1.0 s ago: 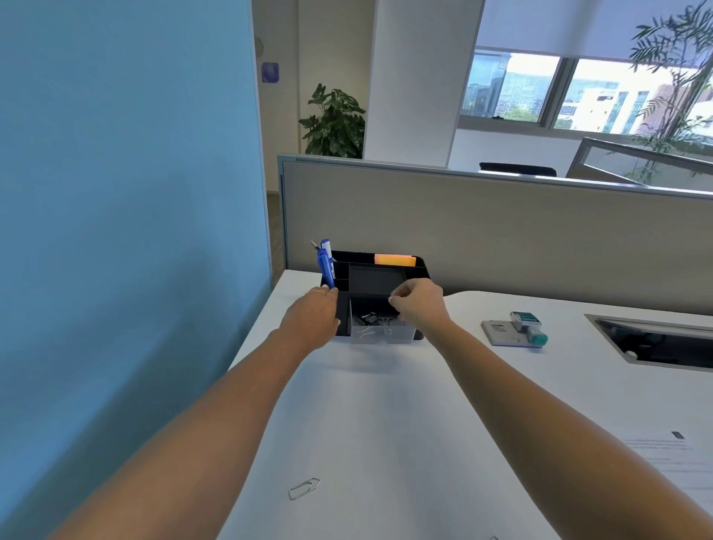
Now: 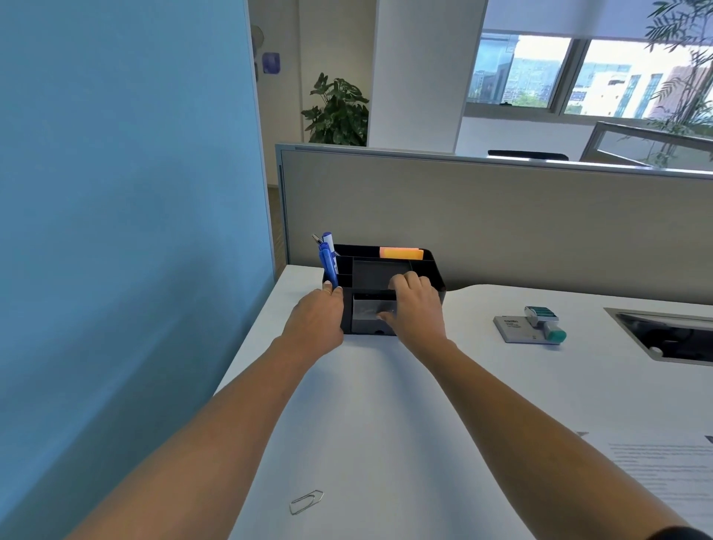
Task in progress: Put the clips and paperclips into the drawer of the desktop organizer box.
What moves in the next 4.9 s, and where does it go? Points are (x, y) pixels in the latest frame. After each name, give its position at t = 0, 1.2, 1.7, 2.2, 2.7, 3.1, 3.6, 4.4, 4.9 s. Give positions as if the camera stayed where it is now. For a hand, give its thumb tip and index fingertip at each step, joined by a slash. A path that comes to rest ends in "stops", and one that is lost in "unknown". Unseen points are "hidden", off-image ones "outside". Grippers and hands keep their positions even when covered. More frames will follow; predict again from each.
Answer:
translucent organizer drawer: (371, 327) (371, 327) (382, 323) (381, 340) (379, 346) stops
metal paperclip: (306, 501) (306, 501) (306, 501) (306, 501) (306, 501) (313, 506) (321, 513) hidden hidden
left hand: (336, 317)/(341, 274) (337, 313)/(340, 272) (339, 313)/(342, 272) (339, 320)/(341, 274) (341, 331)/(333, 282) (325, 451)/(319, 405) outside outside outside
right hand: (376, 305)/(390, 278) (404, 327)/(369, 331) (408, 327)/(373, 324) (409, 346)/(370, 341) (377, 368)/(361, 378) (354, 465)/(346, 457) outside outside outside

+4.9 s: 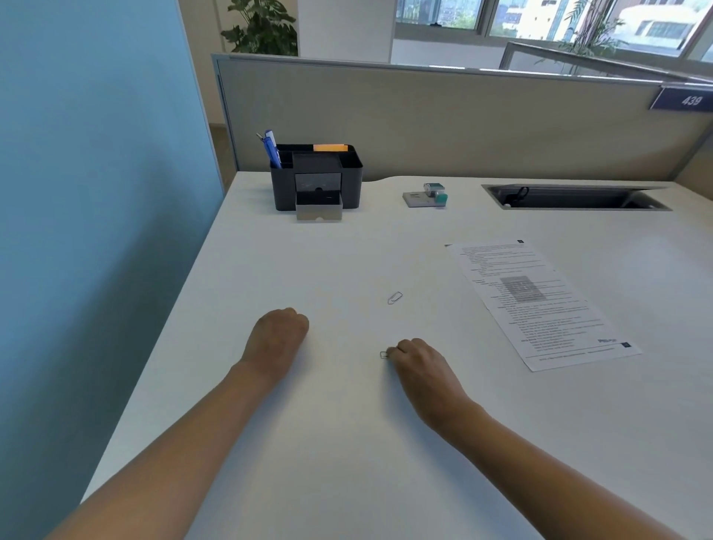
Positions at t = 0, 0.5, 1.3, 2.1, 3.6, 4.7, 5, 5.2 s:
left hand: (262, 361)/(292, 331) (260, 368)/(296, 328) (287, 320)/(289, 305) (321, 305)/(322, 301) (287, 239)/(270, 225) stops
right hand: (413, 378)/(397, 373) (390, 327)/(384, 328) (391, 301)/(394, 299) (345, 311)/(338, 313) (332, 167)/(328, 171) (333, 199)/(330, 172) stops

